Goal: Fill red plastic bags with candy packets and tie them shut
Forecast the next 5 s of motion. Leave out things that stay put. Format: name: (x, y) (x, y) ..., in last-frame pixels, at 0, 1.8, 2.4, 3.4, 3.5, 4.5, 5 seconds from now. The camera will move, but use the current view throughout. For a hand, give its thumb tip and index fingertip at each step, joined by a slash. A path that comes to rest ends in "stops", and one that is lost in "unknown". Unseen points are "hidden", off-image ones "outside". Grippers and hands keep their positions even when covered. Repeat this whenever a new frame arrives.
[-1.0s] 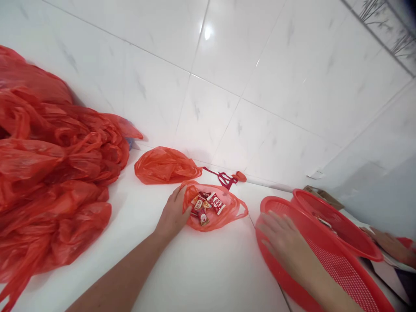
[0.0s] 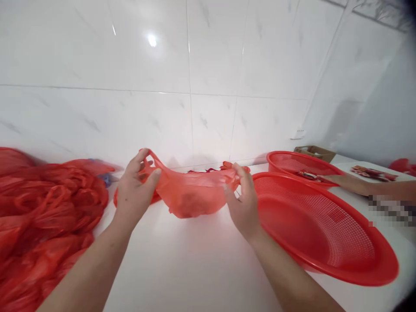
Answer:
red plastic bag: (194, 192) (193, 207) (194, 214) (197, 212) (196, 212) (195, 212) (200, 201)
left hand: (159, 170)/(148, 151) (178, 189)/(184, 192) (186, 192)/(185, 197) (186, 194)/(186, 200) (184, 193)/(183, 199) (186, 200)/(183, 202) (184, 196)/(178, 206)
right hand: (229, 186)/(234, 164) (191, 188)/(190, 190) (184, 202)/(181, 189) (199, 187)/(194, 189) (199, 186)/(195, 189) (196, 188)/(191, 188) (220, 184)/(219, 182)

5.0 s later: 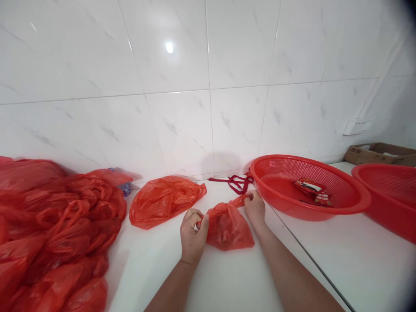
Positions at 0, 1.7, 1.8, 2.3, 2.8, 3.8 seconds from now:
red plastic bag: (228, 227) outside stops
red plastic bag: hidden hidden hidden (179, 194) (203, 189) (198, 228)
right hand: (249, 197)/(247, 194) (211, 214)/(207, 209) (201, 216)/(197, 205) (189, 210)/(187, 192) (224, 190)/(218, 192) (236, 228)/(227, 208)

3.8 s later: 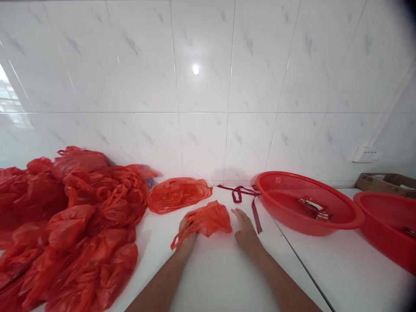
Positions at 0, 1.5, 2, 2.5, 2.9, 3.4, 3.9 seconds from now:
red plastic bag: (208, 220) (220, 224) (226, 217) (217, 231) (228, 254) (227, 245) (217, 229)
left hand: (197, 218)/(204, 225) (211, 226)/(213, 228) (229, 244)/(230, 239) (206, 232)/(204, 229) (214, 255)/(222, 246) (203, 229)/(202, 230) (190, 218)/(189, 221)

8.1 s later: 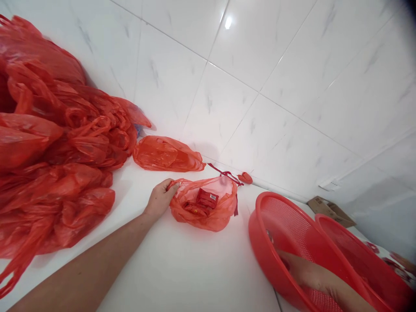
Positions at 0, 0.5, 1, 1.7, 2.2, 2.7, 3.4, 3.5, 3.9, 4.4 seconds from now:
red plastic colander basket: (304, 253) (304, 253) (304, 253) (304, 253) (304, 253) (304, 253) (304, 253) (304, 253) (306, 267) (282, 229)
small red candy packet: (270, 236) (273, 217) (275, 202) (189, 194) stops

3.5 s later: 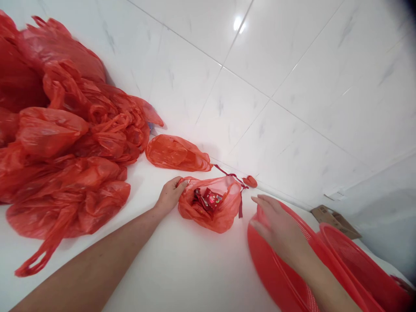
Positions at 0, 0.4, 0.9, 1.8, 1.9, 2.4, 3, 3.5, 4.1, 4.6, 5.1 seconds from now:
red plastic bag: (209, 205) (210, 203) (208, 202) (206, 204) (205, 205) (222, 201) (233, 207) (240, 210) (226, 201) (220, 203) (211, 198)
red plastic colander basket: (297, 258) (313, 273) (290, 235) (296, 212) stops
left hand: (188, 182)/(185, 189) (190, 182)/(186, 189) (190, 182)/(187, 188) (191, 182)/(188, 185) (190, 182)/(186, 184) (208, 169)/(200, 171) (230, 157)/(223, 157) (216, 203)/(209, 181) (214, 189)/(211, 186) (206, 185)/(204, 183) (201, 185)/(201, 181)
right hand: (256, 220)/(254, 199) (277, 305)/(279, 266) (279, 259)/(266, 242) (225, 198)/(229, 188) (223, 198)/(228, 190) (257, 200)/(248, 202) (266, 198)/(256, 205) (298, 197)/(281, 187) (254, 196)/(245, 193) (250, 193)/(239, 190) (230, 188)/(226, 186)

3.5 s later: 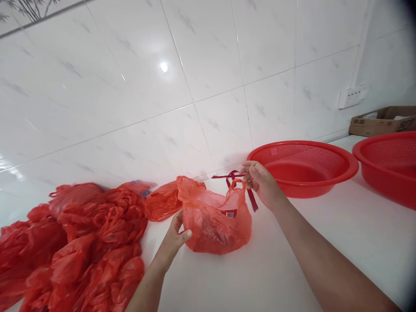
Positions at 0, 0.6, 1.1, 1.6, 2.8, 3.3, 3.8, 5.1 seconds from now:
red plastic bag: (216, 220) (213, 215) (215, 218) (209, 218) (202, 244) (208, 251) (209, 248) (210, 237)
left hand: (193, 229)/(188, 210) (198, 213)/(199, 210) (195, 212)/(197, 210) (189, 216)/(192, 211) (184, 218)/(197, 214) unknown
right hand: (252, 168)/(243, 168) (228, 194)/(223, 195) (231, 190)/(224, 193) (221, 196)/(219, 196) (207, 206)/(209, 220) (202, 215)/(205, 220) unknown

